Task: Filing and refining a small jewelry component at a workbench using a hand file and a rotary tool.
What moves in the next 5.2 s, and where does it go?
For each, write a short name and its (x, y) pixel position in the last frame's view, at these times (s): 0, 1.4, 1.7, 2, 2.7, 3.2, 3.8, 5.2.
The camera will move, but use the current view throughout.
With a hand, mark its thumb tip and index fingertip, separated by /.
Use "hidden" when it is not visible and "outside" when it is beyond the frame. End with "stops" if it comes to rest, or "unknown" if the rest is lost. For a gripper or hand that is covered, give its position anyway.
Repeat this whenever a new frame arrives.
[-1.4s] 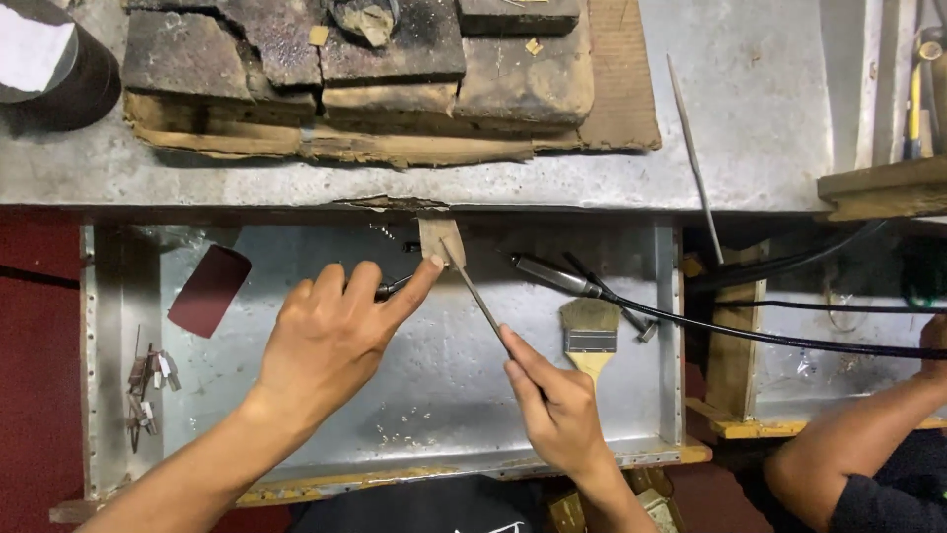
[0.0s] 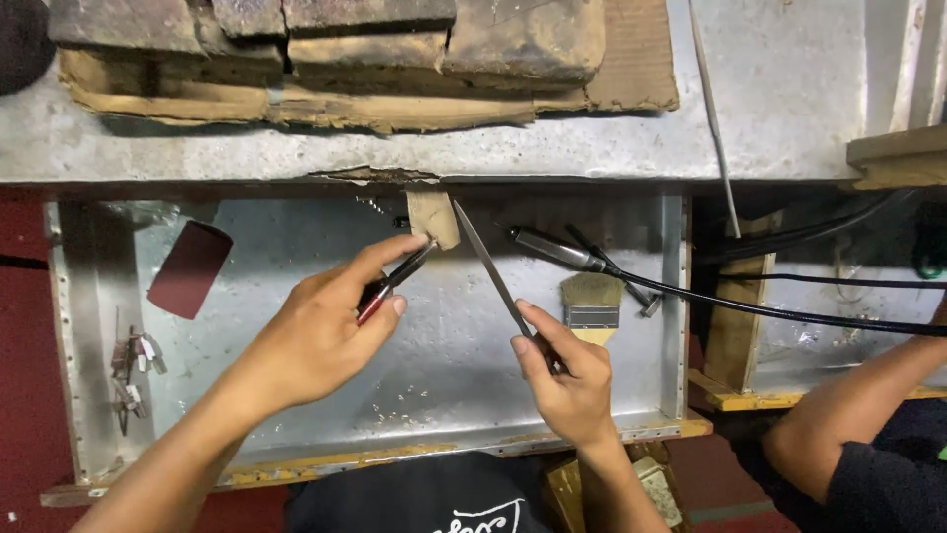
metal hand file: (503, 292) (495, 292) (480, 305) (472, 293) (460, 278) (460, 273) (469, 293) (460, 284)
red-handled pliers: (388, 284) (379, 289) (373, 283) (386, 278) (385, 274) (377, 264) stops
left hand: (397, 304)/(422, 240) (394, 294)/(427, 242) (386, 302)/(428, 252) (358, 277)/(441, 246) (357, 267)/(442, 248) (344, 259)/(436, 241) (343, 260)/(435, 242) (353, 261)/(431, 238)
right hand: (519, 344)/(525, 307) (504, 344)/(519, 297) (502, 361)/(497, 318) (493, 345)/(492, 306) (491, 335)/(487, 295) (493, 335)/(485, 294) (493, 348)/(491, 307) (489, 345)/(482, 301)

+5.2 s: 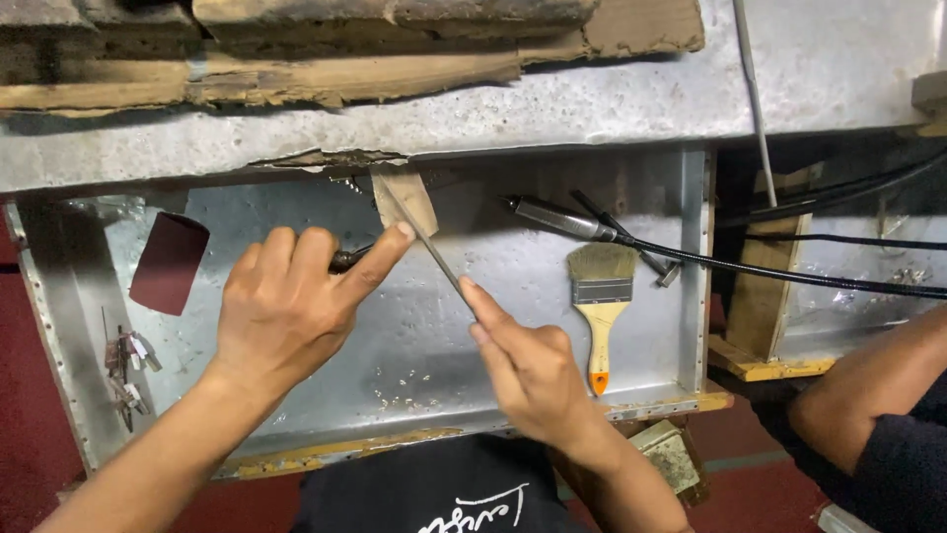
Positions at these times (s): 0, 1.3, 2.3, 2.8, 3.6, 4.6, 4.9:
metal hand file: (444, 268) (472, 274) (463, 277) (463, 287) (454, 260) (514, 292) (508, 287)
red-handled pliers: (348, 259) (356, 290) (355, 278) (360, 276) (373, 272) (398, 404) (418, 387)
small metal jewelry component: hidden (409, 236) (410, 229) (410, 225) (411, 225) (469, 351) (466, 352)
left hand: (317, 253)/(405, 222) (371, 302)/(398, 233) (373, 288)/(402, 227) (376, 289)/(399, 224) (385, 290)/(400, 221) (393, 430)/(444, 357) (402, 415)/(444, 348)
right hand: (481, 334)/(470, 286) (491, 332)/(493, 291) (477, 322)/(475, 290) (478, 336)/(478, 296) (460, 318)/(466, 275) (469, 356)/(469, 340) (472, 352)/(465, 343)

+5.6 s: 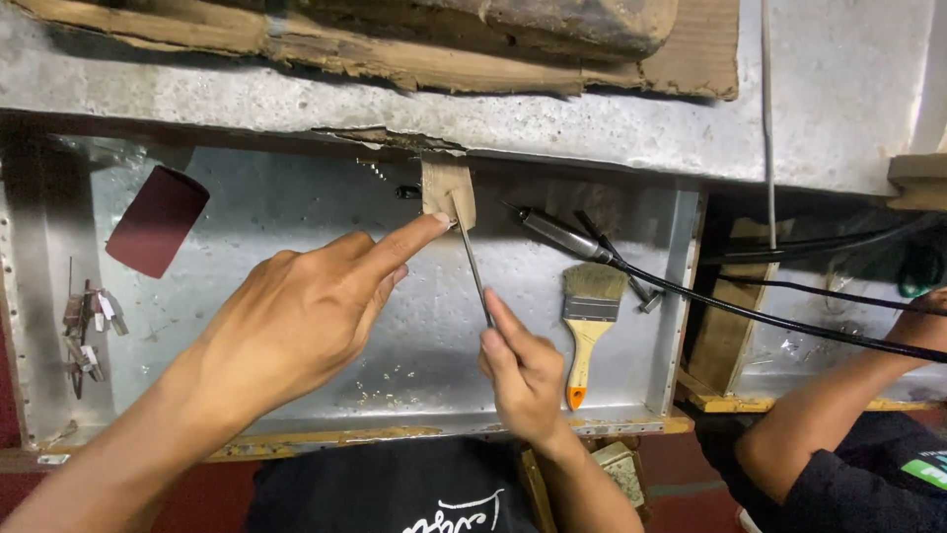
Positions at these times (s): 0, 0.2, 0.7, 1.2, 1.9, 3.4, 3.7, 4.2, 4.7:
metal hand file: (478, 281) (488, 296) (474, 266) (472, 294) (463, 284) (531, 278) (525, 278) (499, 257) (471, 272)
red-handled pliers: hidden hidden hidden hidden hidden (425, 377) (411, 392) (389, 315) (367, 239)
small metal jewelry component: (453, 224) (452, 222) (453, 222) (454, 217) hidden (490, 350) (487, 346) (456, 245) (445, 219)
left hand: (390, 283)/(438, 215) (389, 280)/(436, 213) (395, 282)/(437, 216) (401, 285)/(435, 217) (403, 286)/(437, 219) (380, 408)/(468, 337) (388, 421)/(467, 334) (393, 287)/(431, 251) (354, 228)/(435, 213)
right hand: (488, 339)/(493, 295) (503, 345)/(503, 303) (480, 317)/(486, 275) (475, 355)/(485, 310) (454, 341)/(469, 301) (495, 349)/(494, 343) (492, 351)/(489, 339) (513, 328)/(520, 279) (486, 328)/(491, 290)

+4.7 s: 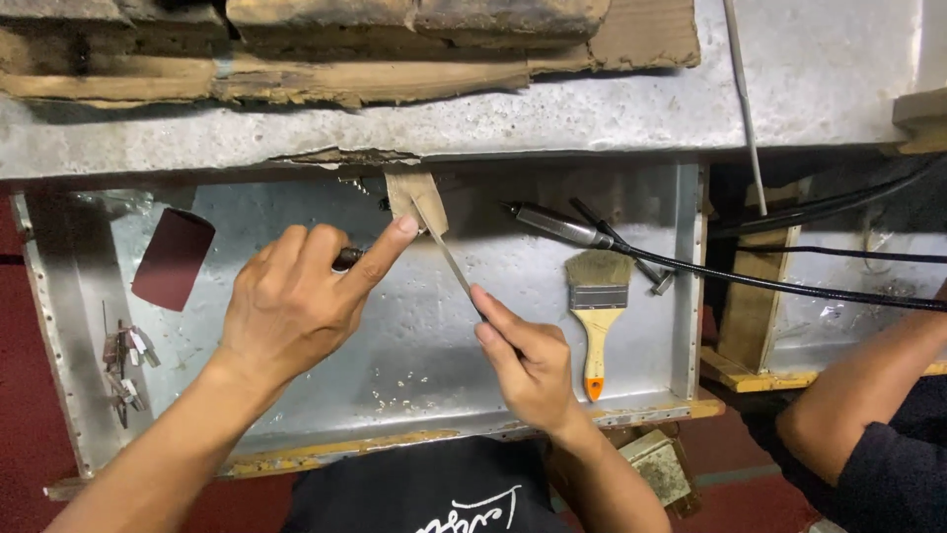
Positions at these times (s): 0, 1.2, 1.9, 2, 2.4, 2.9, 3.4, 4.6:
metal hand file: (460, 277) (469, 284) (468, 276) (453, 254) (460, 266) (469, 272) (469, 272) (466, 286)
left hand: (337, 248)/(408, 225) (315, 256)/(414, 219) (317, 254)/(414, 219) (315, 255)/(414, 219) (323, 251)/(414, 219) (325, 253)/(415, 222) (312, 257)/(414, 219) (312, 250)/(414, 223)
right hand: (481, 330)/(482, 292) (492, 338)/(488, 310) (491, 327)/(487, 302) (479, 303)/(469, 282) (489, 317)/(484, 294) (498, 324)/(489, 301) (495, 324)/(491, 303) (495, 351)/(482, 304)

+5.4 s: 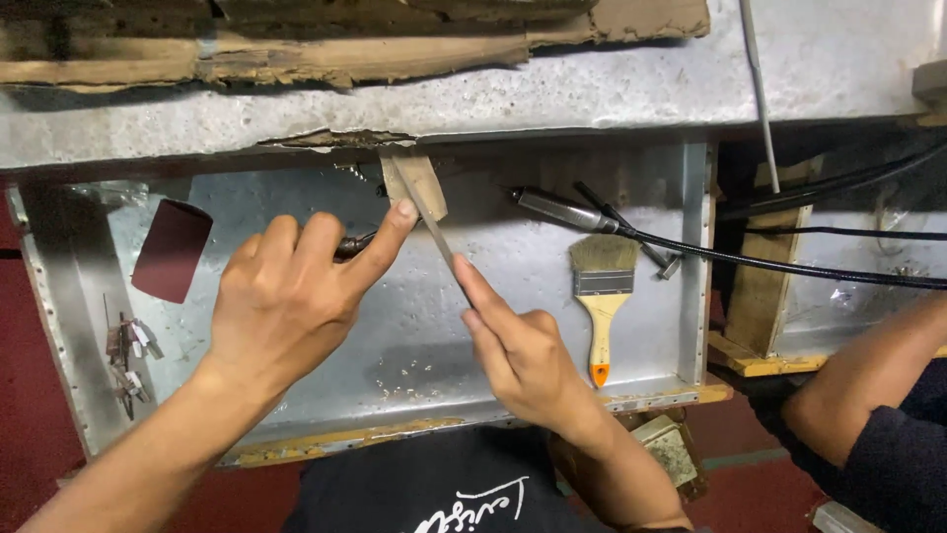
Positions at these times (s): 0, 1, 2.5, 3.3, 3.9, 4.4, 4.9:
metal hand file: (445, 250) (447, 266) (448, 260) (390, 289) (502, 340) (489, 377) (504, 396)
red-handled pliers: (352, 246) (356, 266) (378, 334) (391, 405) (338, 410) (325, 479) (341, 532)
small metal jewelry component: hidden (409, 212) (440, 281) (449, 370) (413, 395) (405, 468) hidden
left hand: (305, 245)/(409, 204) (379, 279)/(396, 206) (399, 346)/(441, 277) (413, 367)/(409, 374) (410, 401)/(358, 375) (394, 471)/(339, 435) outside/(364, 487)
right hand: (470, 321)/(460, 266) (489, 316)/(492, 272) (482, 311)/(488, 268) (463, 367)/(460, 368) (546, 350)/(545, 339) (533, 351)/(544, 330) (552, 370)/(565, 348)

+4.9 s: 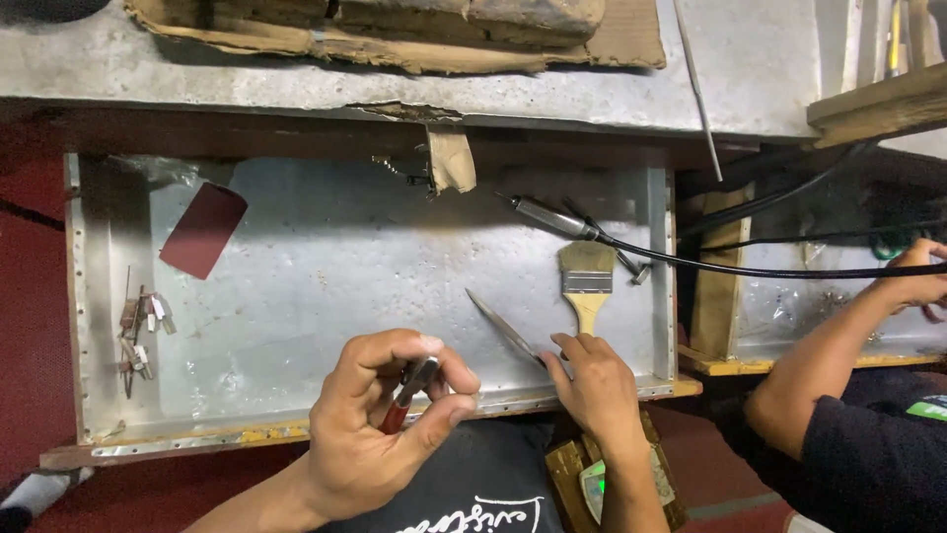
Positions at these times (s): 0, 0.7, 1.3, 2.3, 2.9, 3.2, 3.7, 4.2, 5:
metal hand file: (518, 342) (530, 319) stops
red-handled pliers: (407, 392) (327, 297) (401, 320) (414, 295) (401, 290) (408, 317) (421, 301) (431, 302) (447, 330)
small metal jewelry component: hidden hidden hidden (449, 302) (458, 299) (462, 297) (470, 294) (475, 298) (502, 281)
silver rotary tool handpiece: (553, 218) (553, 218) (553, 218) (545, 217) (638, 302) (594, 288) (562, 302) (560, 306) (584, 298)
left hand: (463, 405)/(432, 348) (362, 293)/(361, 287) (427, 320)/(424, 308) (446, 306)/(450, 298) (439, 299)/(439, 292) (454, 313)/(449, 302) (466, 299)/(461, 286) (468, 313)/(455, 287) (433, 359)/(485, 279)
right hand: (545, 359)/(556, 340) (443, 341)/(446, 332) (460, 324)/(464, 326) (542, 225)/(552, 204) (658, 298)/(628, 278) (586, 299)/(550, 269) (499, 298)/(512, 282) (486, 310)/(519, 274) (512, 284)/(547, 255)

